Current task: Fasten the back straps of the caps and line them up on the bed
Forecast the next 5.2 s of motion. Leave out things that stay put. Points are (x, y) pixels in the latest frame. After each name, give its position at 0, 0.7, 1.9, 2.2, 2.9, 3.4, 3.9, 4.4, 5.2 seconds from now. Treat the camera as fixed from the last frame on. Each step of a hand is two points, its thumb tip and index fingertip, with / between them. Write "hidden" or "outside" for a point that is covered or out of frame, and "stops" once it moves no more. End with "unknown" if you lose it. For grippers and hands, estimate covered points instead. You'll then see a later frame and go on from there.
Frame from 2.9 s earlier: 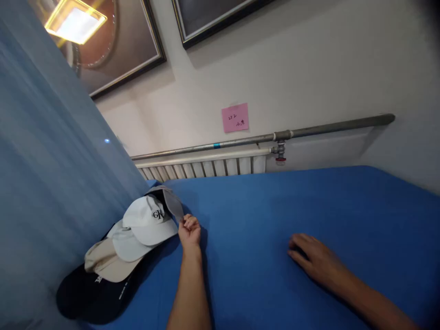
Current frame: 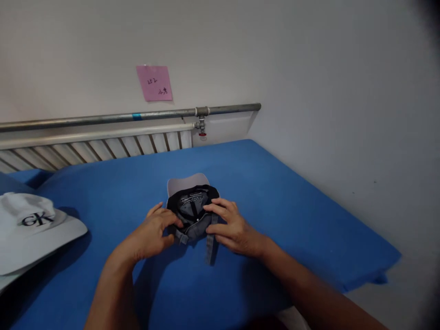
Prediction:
left hand: (172, 236)/(185, 229) (181, 211)/(183, 208) (185, 212)/(186, 211) (188, 213)/(188, 211) (192, 215)/(192, 212) (192, 214)/(192, 213) (193, 217)/(193, 215) (193, 220)/(193, 217) (200, 222)/(193, 217)
right hand: (216, 228)/(207, 231) (204, 195)/(205, 200) (201, 206)/(203, 208) (200, 211)/(202, 212) (198, 213)/(197, 216) (202, 218)/(200, 212) (200, 215)/(201, 213) (200, 219)/(200, 214) (195, 224)/(195, 225)

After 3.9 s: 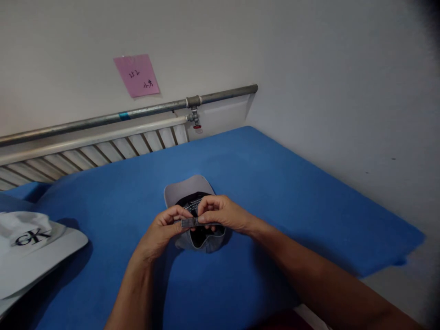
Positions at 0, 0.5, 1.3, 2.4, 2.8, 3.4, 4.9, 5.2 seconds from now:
left hand: (191, 221)/(191, 218) (191, 224)/(191, 220) (198, 225)/(191, 220) (193, 226)/(190, 224) (195, 226)/(192, 225) (196, 229)/(194, 226) (198, 228)/(195, 222) (201, 232)/(198, 225)
right hand: (198, 218)/(200, 215) (198, 223)/(198, 217) (193, 229)/(193, 229) (197, 220)/(199, 219) (201, 223)/(200, 223) (200, 228)/(199, 231) (202, 222)/(200, 222) (201, 226)/(202, 222)

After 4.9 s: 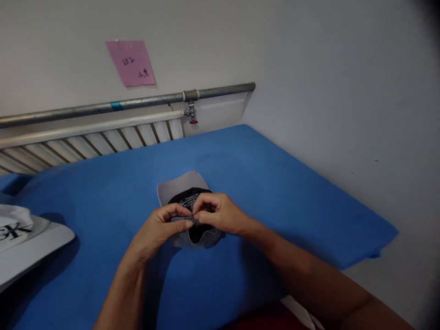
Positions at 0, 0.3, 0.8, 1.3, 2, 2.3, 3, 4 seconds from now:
left hand: (193, 222)/(190, 216) (195, 226)/(193, 219) (189, 215)/(183, 211) (189, 217)/(183, 221) (186, 219)/(181, 228) (184, 223)/(186, 221) (191, 221)/(191, 216) (186, 216)/(188, 212)
right hand: (197, 217)/(195, 216) (195, 221)/(197, 217) (192, 222)/(188, 213) (191, 224)/(187, 216) (194, 229)/(187, 224) (198, 223)/(186, 217) (203, 212)/(202, 215) (202, 207)/(203, 206)

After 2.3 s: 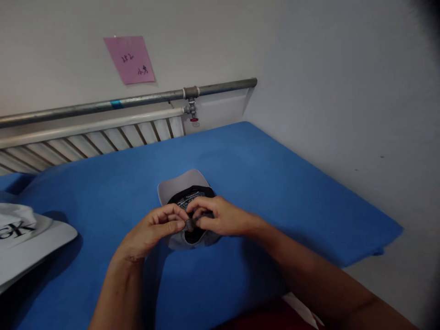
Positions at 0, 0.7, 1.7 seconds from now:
left hand: (185, 222)/(187, 219) (192, 219)/(192, 214) (186, 214)/(189, 211)
right hand: (199, 221)/(186, 215) (203, 211)/(203, 213) (203, 205)/(204, 205)

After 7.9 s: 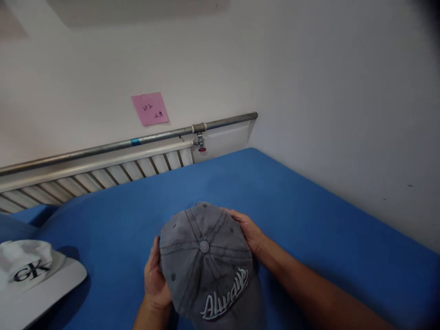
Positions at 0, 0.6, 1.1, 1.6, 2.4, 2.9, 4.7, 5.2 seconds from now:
gray baseball cap with Always lettering: (209, 265) (212, 251) (214, 244) (213, 245) (213, 245) (213, 245) (255, 140) (263, 157)
left hand: (166, 240)/(174, 233) (172, 219)/(185, 219) (176, 223)/(183, 223) (173, 231)/(174, 229) (176, 240)/(176, 241) (178, 242)/(179, 242) unknown
right hand: (221, 210)/(215, 214) (218, 202)/(214, 205) (222, 203)/(222, 204) (233, 205)/(231, 203) (264, 280)/(260, 277) (245, 291)/(242, 294) (271, 146)/(267, 147) (289, 159)/(284, 159)

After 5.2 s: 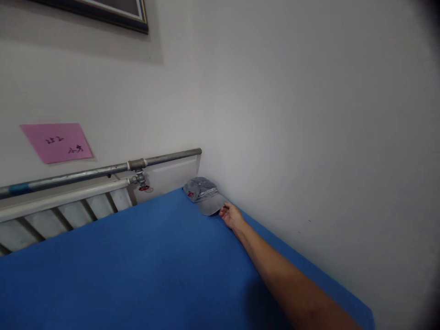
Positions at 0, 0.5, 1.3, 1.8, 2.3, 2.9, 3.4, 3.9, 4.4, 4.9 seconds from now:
white CK baseball cap: hidden hidden hidden (8, 315) outside outside outside outside outside outside
right hand: (227, 196)/(224, 195) (203, 252)/(203, 250) outside (116, 324)/(119, 299) outside outside outside outside outside outside

